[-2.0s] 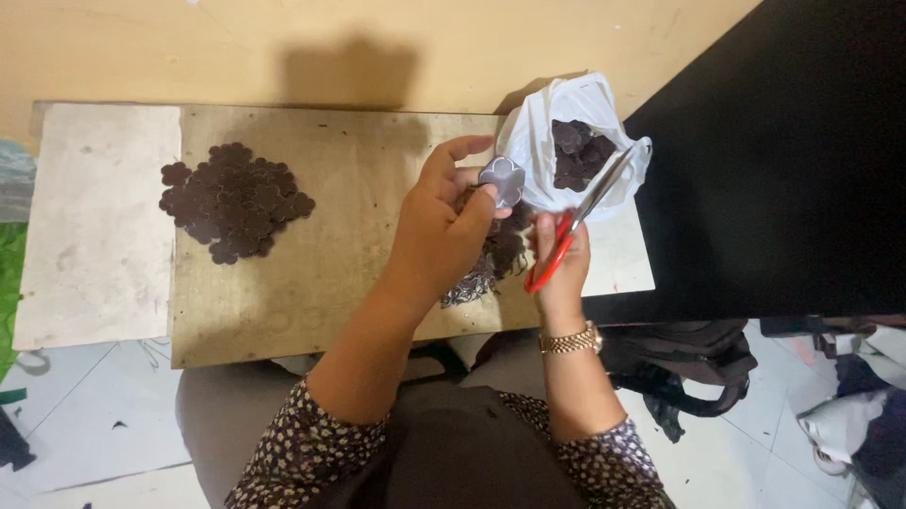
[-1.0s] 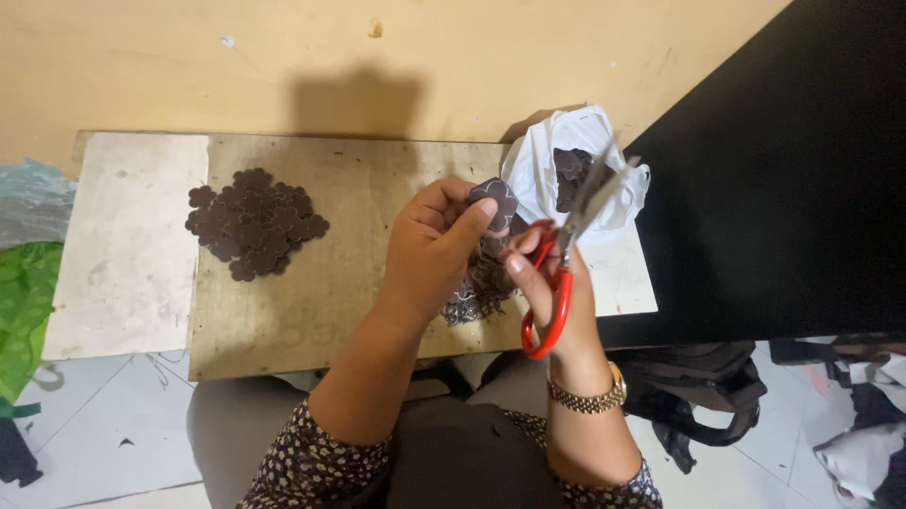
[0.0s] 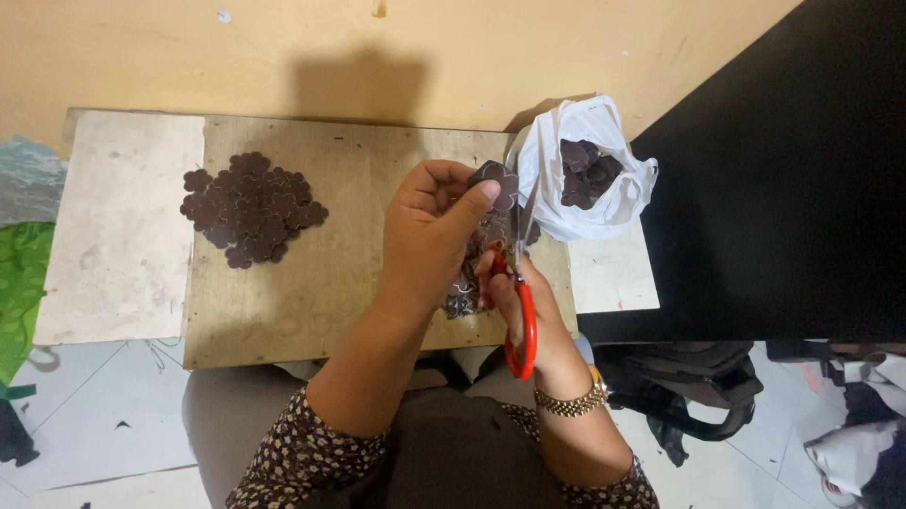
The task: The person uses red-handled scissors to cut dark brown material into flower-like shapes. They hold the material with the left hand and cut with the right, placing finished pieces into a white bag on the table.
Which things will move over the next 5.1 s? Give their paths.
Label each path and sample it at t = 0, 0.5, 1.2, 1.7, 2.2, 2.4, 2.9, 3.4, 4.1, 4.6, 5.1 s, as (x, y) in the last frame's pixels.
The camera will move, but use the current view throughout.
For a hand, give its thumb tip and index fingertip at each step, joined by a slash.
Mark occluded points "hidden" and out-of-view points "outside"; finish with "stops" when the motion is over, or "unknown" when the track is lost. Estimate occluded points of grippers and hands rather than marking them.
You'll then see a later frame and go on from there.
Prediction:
dark brown piece with flower outline: (493, 187) (500, 188) (512, 192) (508, 196) (509, 193) (504, 191) (504, 192) (501, 192) (493, 190) (491, 187) (497, 198)
left hand: (487, 190)/(476, 179) (488, 201)/(482, 186) (506, 208)/(493, 202) (509, 211)/(492, 206) (507, 210)/(492, 206) (502, 206)/(486, 203) (503, 205)/(490, 204) (499, 206)/(485, 205) (490, 202)/(478, 199) (492, 199)/(478, 192) (496, 207)/(481, 202)
right hand: (493, 275)/(478, 270) (506, 271)/(485, 265) (506, 267)/(480, 260) (503, 271)/(479, 265) (509, 265)/(479, 269) (507, 261)/(478, 272) (507, 261)/(476, 268) (510, 262)/(481, 275) (500, 259)/(487, 281) (501, 268)/(486, 285) (505, 277)/(496, 284)

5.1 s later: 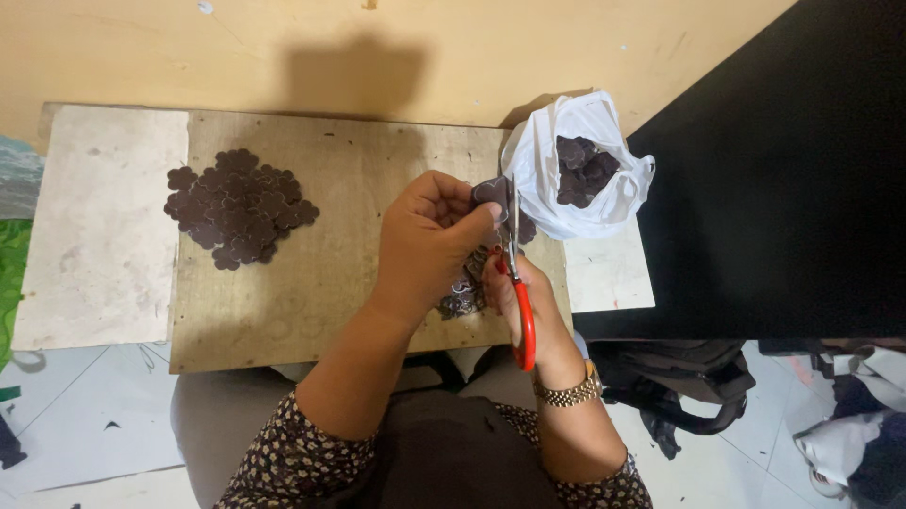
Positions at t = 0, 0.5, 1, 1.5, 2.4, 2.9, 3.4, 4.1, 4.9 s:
dark brown piece with flower outline: (493, 198) (490, 201) (496, 209) (506, 216) (508, 226) (503, 222) (514, 233) (519, 236) (506, 229)
left hand: (492, 207)/(476, 203) (488, 210)/(474, 203) (495, 218)/(482, 211) (500, 229)/(485, 225) (506, 237)/(497, 235) (503, 231)/(501, 228) (507, 238)/(508, 232) (516, 242)/(509, 247) (504, 232)/(506, 230)
right hand: (501, 279)/(492, 285) (500, 283)/(492, 287) (503, 286)/(486, 282) (515, 295)/(479, 264) (521, 307)/(480, 267) (517, 305)/(479, 288) (528, 313)/(486, 271) (521, 288)/(488, 268) (516, 288)/(492, 281)

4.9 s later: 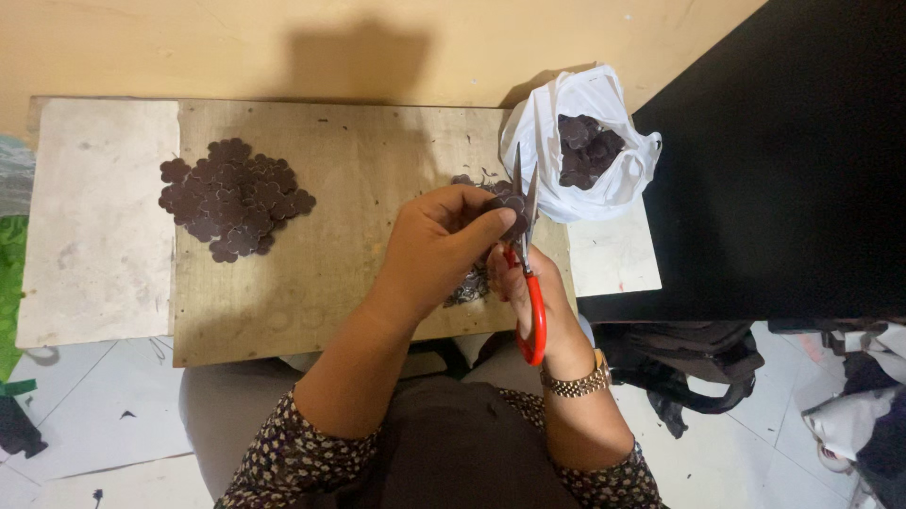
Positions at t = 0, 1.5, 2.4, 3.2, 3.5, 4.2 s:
dark brown piece with flower outline: (505, 215) (486, 204) (486, 207) (483, 200) (485, 200) (492, 198)
left hand: (503, 217)/(506, 215) (491, 202)/(492, 205) (496, 207)/(496, 215) (490, 206)/(491, 205) (492, 213)/(491, 201) (496, 212)/(495, 202)

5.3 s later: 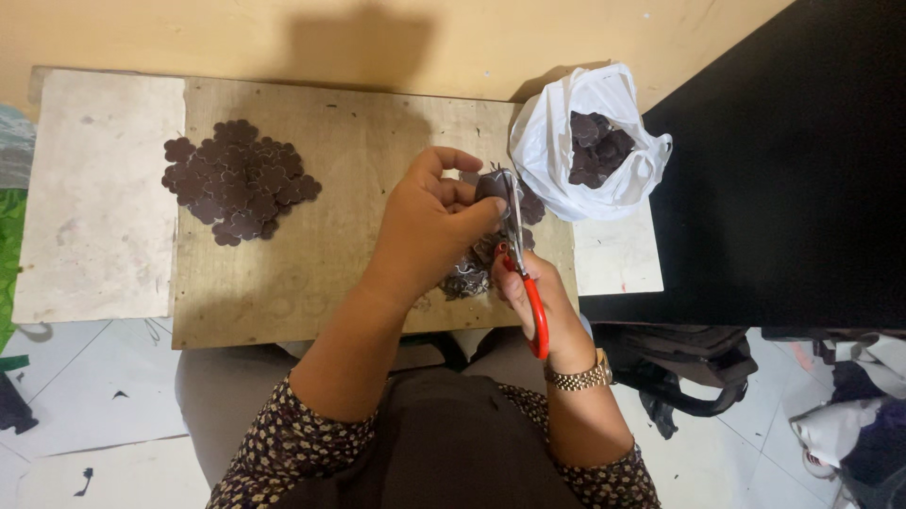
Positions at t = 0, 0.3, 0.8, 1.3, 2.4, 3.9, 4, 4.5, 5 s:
dark brown piece with flower outline: (493, 192) (493, 192) (495, 198) (494, 197) (512, 214) (525, 228) stops
left hand: (497, 203)/(479, 167) (497, 207)/(479, 166) (495, 213)/(474, 169) (494, 211)/(475, 172) (515, 222)/(506, 218) (528, 231)/(519, 232) (528, 232)/(518, 235) (523, 224)/(516, 223) (521, 227)/(516, 229)
right hand: (510, 277)/(500, 287) (509, 275)/(497, 284) (510, 285)/(502, 289) (507, 276)/(497, 287) (531, 307)/(487, 287) (532, 304)/(489, 260) (532, 302)/(488, 261) (522, 297)/(493, 268) (536, 304)/(491, 281)

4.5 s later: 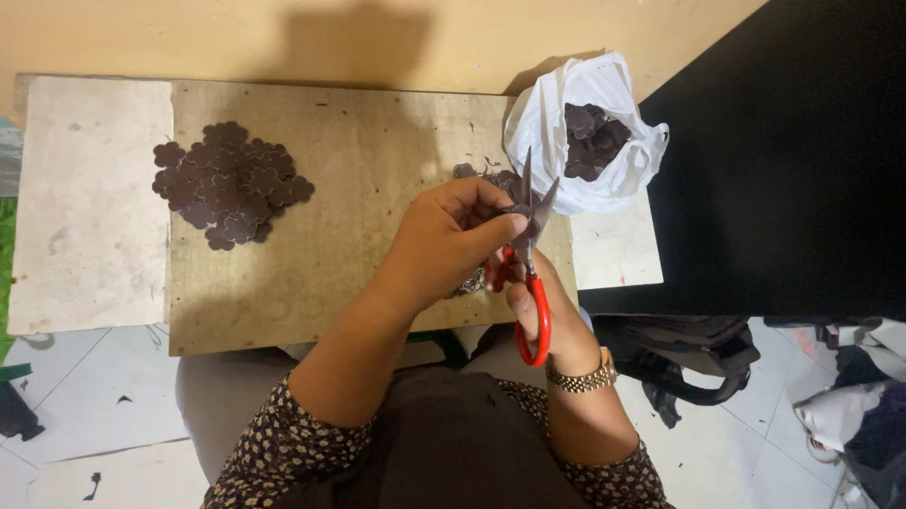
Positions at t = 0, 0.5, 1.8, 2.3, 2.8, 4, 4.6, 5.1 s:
dark brown piece with flower outline: (515, 222) (517, 229) (502, 226) (491, 211) (498, 207) (504, 201) stops
left hand: (519, 221)/(511, 220) (516, 224)/(512, 226) (508, 221)/(506, 214) (499, 218)/(509, 204) (504, 223)/(505, 205) (510, 216)/(509, 205) stops
right hand: (519, 295)/(489, 265) (533, 302)/(489, 278) (526, 290)/(486, 264) (525, 292)/(497, 281) (521, 290)/(494, 286) (516, 278)/(506, 290) (518, 283)/(488, 268) (526, 292)/(486, 271)

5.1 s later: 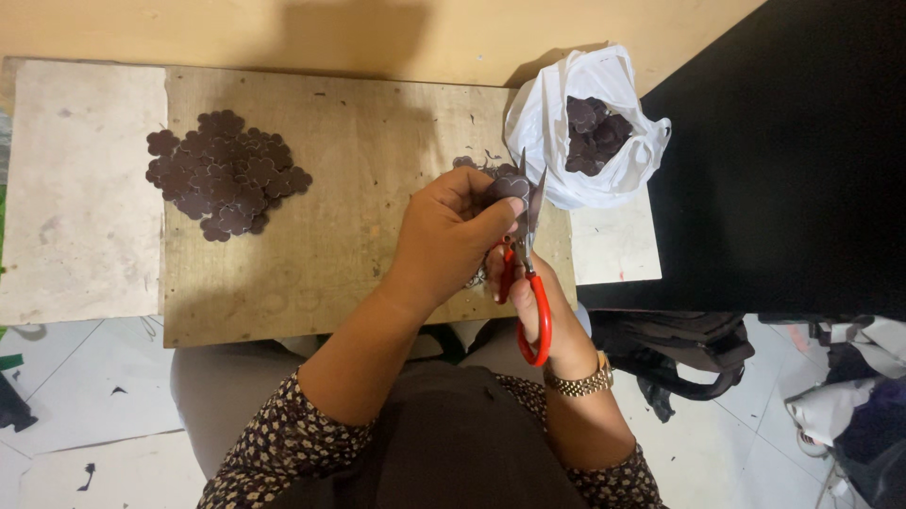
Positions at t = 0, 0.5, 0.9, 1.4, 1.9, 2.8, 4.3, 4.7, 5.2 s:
red-handled scissors: (524, 254) (525, 252) (526, 257) (523, 260) (524, 261) (523, 262) (531, 268) stops
dark brown piece with flower outline: (507, 197) (507, 197) (506, 195) (506, 203) (505, 201) (498, 206) (514, 213) (511, 216) (510, 221)
left hand: (513, 207)/(507, 204) (515, 206)/(508, 204) (511, 207)/(501, 203) (510, 218)/(500, 190) (509, 216)/(495, 189) (502, 221)/(487, 190) (516, 225)/(502, 209) (514, 226)/(502, 217) (513, 231)/(504, 224)
right hand: (525, 287)/(485, 265) (525, 272)/(500, 282) (519, 279)/(495, 275) (516, 294)/(496, 281) (515, 284)/(490, 271) (516, 285)/(512, 292) (536, 306)/(491, 284) (536, 312)/(497, 296) (533, 318)/(493, 287)

